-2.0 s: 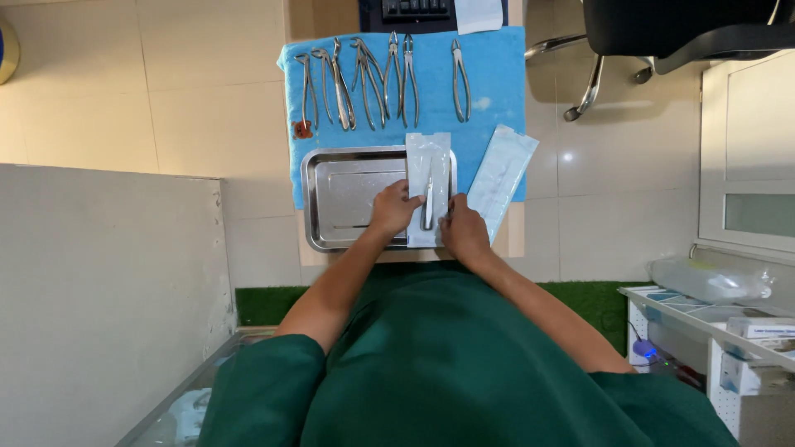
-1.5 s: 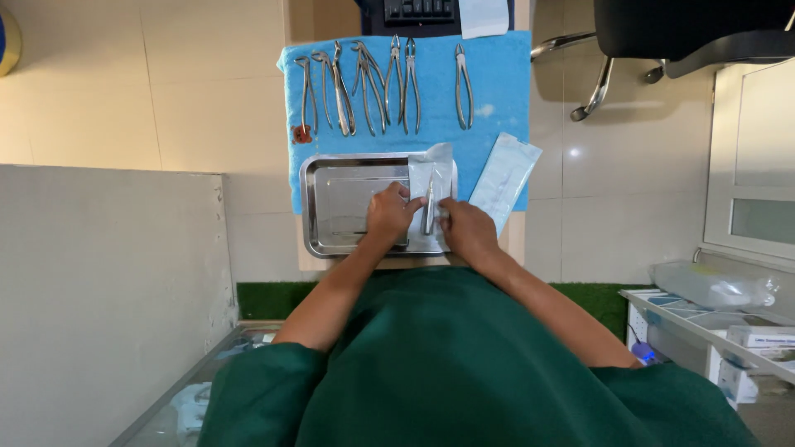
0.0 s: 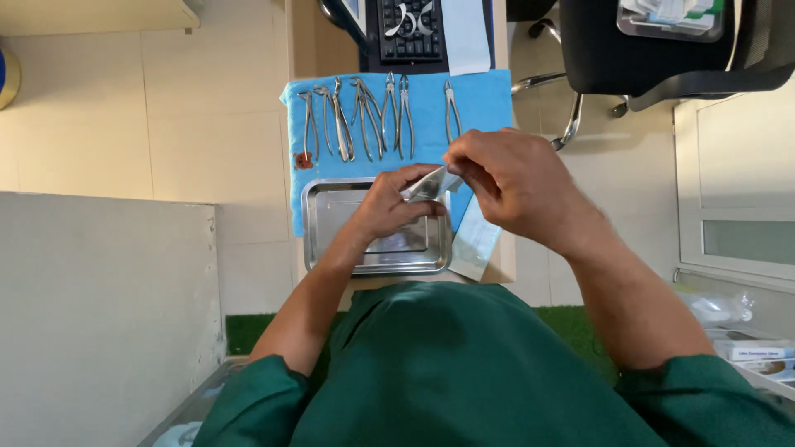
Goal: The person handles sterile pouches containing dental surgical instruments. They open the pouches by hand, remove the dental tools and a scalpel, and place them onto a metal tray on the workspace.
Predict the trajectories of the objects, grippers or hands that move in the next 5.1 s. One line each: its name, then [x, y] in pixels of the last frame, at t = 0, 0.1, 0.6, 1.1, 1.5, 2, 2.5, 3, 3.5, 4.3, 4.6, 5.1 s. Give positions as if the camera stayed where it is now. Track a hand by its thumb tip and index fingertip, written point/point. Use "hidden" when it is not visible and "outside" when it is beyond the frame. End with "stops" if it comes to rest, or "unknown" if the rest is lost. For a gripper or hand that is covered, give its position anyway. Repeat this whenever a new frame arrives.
sterile pouch with dental elevator: [430, 186] [436, 188] [452, 182] [452, 166] [435, 186] [422, 214] [424, 207] [427, 205] [427, 220] stops
steel extraction forceps: [452, 112] [452, 112] [452, 112] [452, 112] [452, 112] [452, 112] [457, 82] [466, 108] [501, 185] [462, 153] [463, 186] [463, 186]
white self-seal sterilization pouch: [466, 31] [466, 31] [466, 31] [466, 31] [466, 31] [466, 31] [466, 31] [466, 31] [466, 31] outside [525, 31] [484, 137]
left hand: [439, 211]/[445, 172] [442, 213]/[446, 180] [444, 180]/[450, 182] [430, 150]/[422, 188] [412, 148]/[423, 159] [416, 201]/[404, 199] [414, 203]/[401, 201] [428, 201]/[422, 198] [467, 164]/[467, 157] [458, 58]/[461, 49] [496, 64]/[493, 51] [473, 107]/[458, 75]
right hand: [457, 169]/[457, 162] [457, 178]/[460, 167] [473, 152]/[468, 146] [489, 148]/[496, 111] [444, 205]/[448, 154] [444, 229]/[431, 205] [456, 119]/[470, 110] [457, 117]/[459, 119] [494, 198]/[491, 195] [462, 162]/[475, 138] [526, 72]/[539, 44] [510, 119]/[494, 118]

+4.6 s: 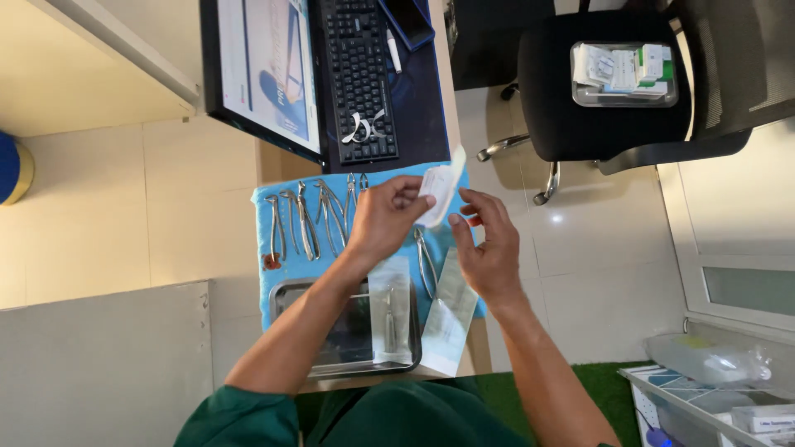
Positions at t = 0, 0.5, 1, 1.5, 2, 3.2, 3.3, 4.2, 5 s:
white self-seal sterilization pouch: [441, 189] [367, 355] [316, 442] [332, 420] [337, 412] [324, 423] [329, 420] [311, 335] [308, 347]
white adhesive backing strip: hidden hidden hidden hidden hidden [357, 321] [360, 318] [432, 217] [414, 237]
left hand: [431, 198]/[428, 183] [381, 284]/[367, 251] [373, 308]/[378, 289] [368, 319]/[377, 301] [371, 325]/[377, 309] [363, 325]/[369, 306] [363, 323]/[369, 305] [300, 261]/[302, 242] [311, 287]/[324, 263]
right hand: [452, 216]/[462, 191] [427, 282]/[414, 277] [379, 307]/[375, 301] [380, 316]/[372, 309] [380, 311]/[372, 308] [369, 317]/[371, 313] [374, 311]/[377, 307] [454, 210]/[452, 223] [419, 239]/[414, 227]

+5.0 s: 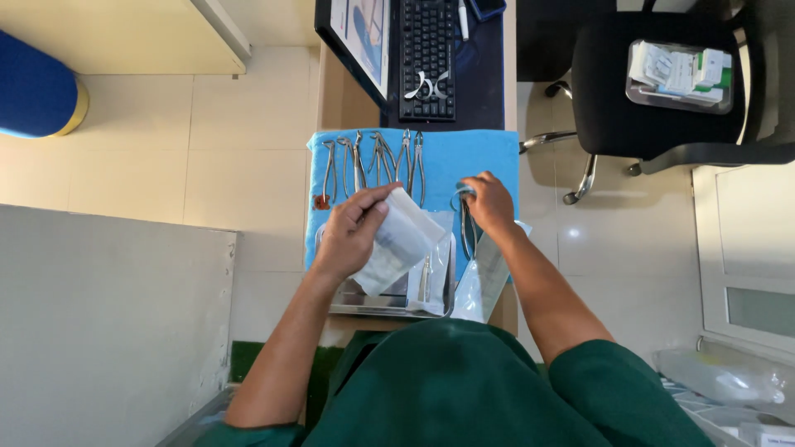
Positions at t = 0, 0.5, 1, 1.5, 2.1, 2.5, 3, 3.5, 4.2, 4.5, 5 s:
white self-seal sterilization pouch: [396, 241] [413, 230] [416, 223] [461, 233] [478, 218] [492, 216] [492, 213] [498, 230] [501, 249] [486, 241] [482, 246]
white adhesive backing strip: [463, 190] [431, 89] [426, 84] stops
left hand: [384, 205]/[397, 185] [391, 208]/[407, 189] [412, 193]/[420, 162] [452, 173]/[471, 171] [463, 203]/[466, 195] [472, 228]/[471, 185] [476, 254]/[479, 244] [472, 261]/[477, 251] [467, 288]/[465, 242] [460, 282]/[455, 224] [474, 291]/[466, 232]
right hand: [466, 195]/[462, 182] [440, 95]/[442, 95] [437, 179]/[426, 148] [503, 194]/[502, 194] [528, 212]/[517, 209] [515, 249]/[521, 238] [530, 258]/[544, 246] [538, 260]/[547, 258] [513, 289]/[513, 284] [505, 286]/[508, 284] [500, 283]/[502, 280]

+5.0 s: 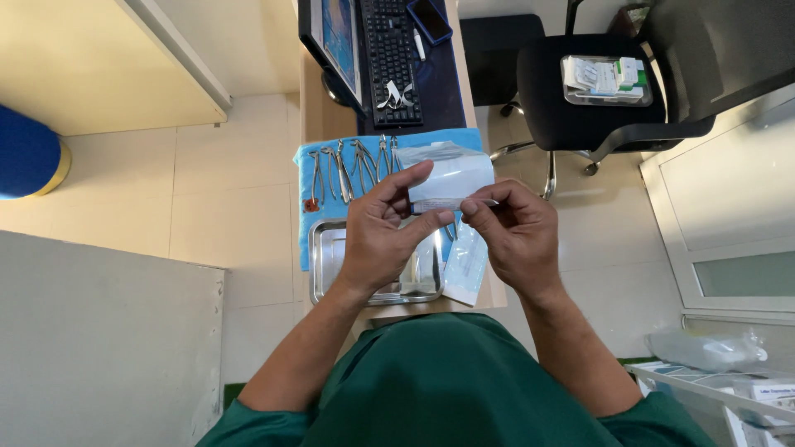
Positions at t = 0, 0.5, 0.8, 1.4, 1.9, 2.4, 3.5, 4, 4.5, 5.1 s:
white self-seal sterilization pouch: [447, 175] [445, 176] [445, 177] [438, 184] [411, 144] [384, 193] [394, 191] [397, 177] [398, 177] [406, 178]
left hand: [445, 214]/[432, 165] [448, 213]/[430, 157] [424, 201]/[422, 154] [437, 214]/[418, 149] [431, 223]/[412, 150] [363, 153]/[321, 124] [399, 167]/[399, 169] [401, 170]/[402, 160] [412, 193]/[405, 152] [409, 200]/[420, 162]
right hand: [468, 207]/[470, 207] [471, 207]/[507, 147] [492, 189]/[491, 161] [472, 201]/[475, 163] [466, 215]/[476, 175] [436, 239]/[442, 217] [410, 163]/[407, 156] [415, 165]/[414, 161] [424, 169]/[418, 167] [428, 162]/[417, 168]

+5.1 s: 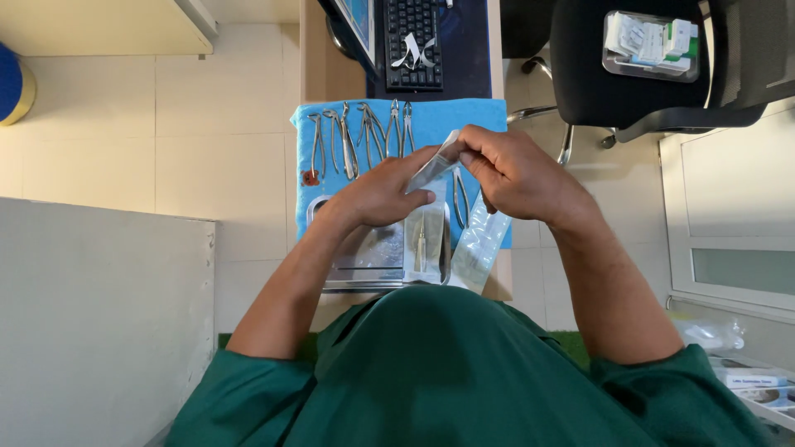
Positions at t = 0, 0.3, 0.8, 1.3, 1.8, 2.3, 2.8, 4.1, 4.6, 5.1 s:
steel extraction forceps: [461, 197] [461, 197] [461, 197] [465, 194] [475, 165] [531, 86] [512, 85] [454, 146] [459, 145] [457, 152]
white self-seal sterilization pouch: [432, 168] [432, 174] [416, 193] [404, 192] [400, 188] [409, 199] [415, 212] [417, 212] [410, 195] [417, 178]
left hand: [432, 191]/[447, 149] [428, 194]/[442, 164] [428, 209]/[449, 175] [408, 206]/[440, 162] [405, 205]/[432, 183] [414, 213]/[441, 199] [425, 216]/[453, 211] [400, 141]/[456, 165] [402, 144]/[441, 178] [418, 151]/[436, 160]
right hand: [462, 156]/[449, 161] [454, 170]/[446, 163] [442, 158]/[431, 165] [456, 186]/[472, 175] [478, 154]/[477, 151] [559, 68]/[545, 61] [539, 50]/[514, 55] [447, 153]/[449, 144] [450, 158]/[445, 143] [440, 168]/[447, 159]

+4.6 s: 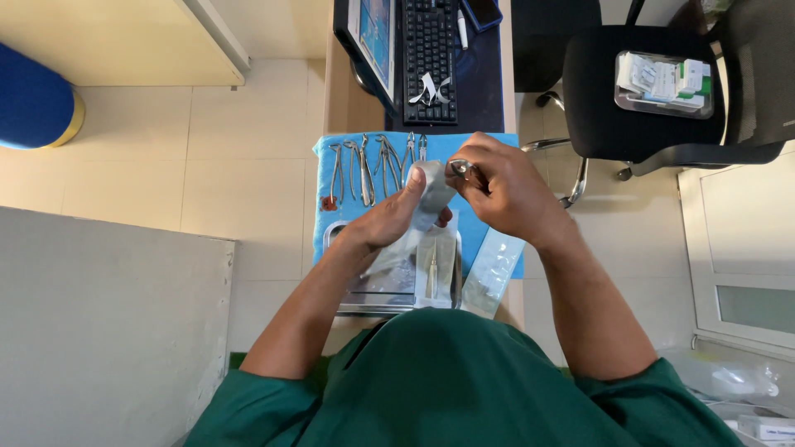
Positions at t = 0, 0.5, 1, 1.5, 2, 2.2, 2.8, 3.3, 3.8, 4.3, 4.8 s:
steel extraction forceps: [466, 171] [464, 177] [461, 178] [472, 180] [477, 182] [507, 172] [522, 128] [461, 168] [447, 200] [447, 195] [476, 197]
white self-seal sterilization pouch: [419, 217] [426, 201] [412, 227] [412, 225] [408, 232] [412, 229] [419, 231] [423, 232] [432, 216] [444, 198] [488, 178]
left hand: [412, 169]/[449, 201] [426, 176]/[445, 184] [422, 169]/[442, 203] [429, 178]/[451, 186] [420, 170]/[453, 207] [420, 170]/[452, 198] [425, 171]/[460, 199] [417, 160]/[472, 186] [428, 149]/[475, 183] [432, 145]/[484, 164] [460, 240]/[470, 223]
right hand: [457, 184]/[453, 170] [448, 193]/[454, 184] [450, 183]/[448, 173] [451, 194]/[444, 188] [449, 201]/[447, 196] [472, 165]/[468, 164] [545, 101]/[530, 99] [461, 144]/[463, 111] [473, 136]/[469, 129] [469, 176]/[472, 163] [518, 124]/[527, 124]

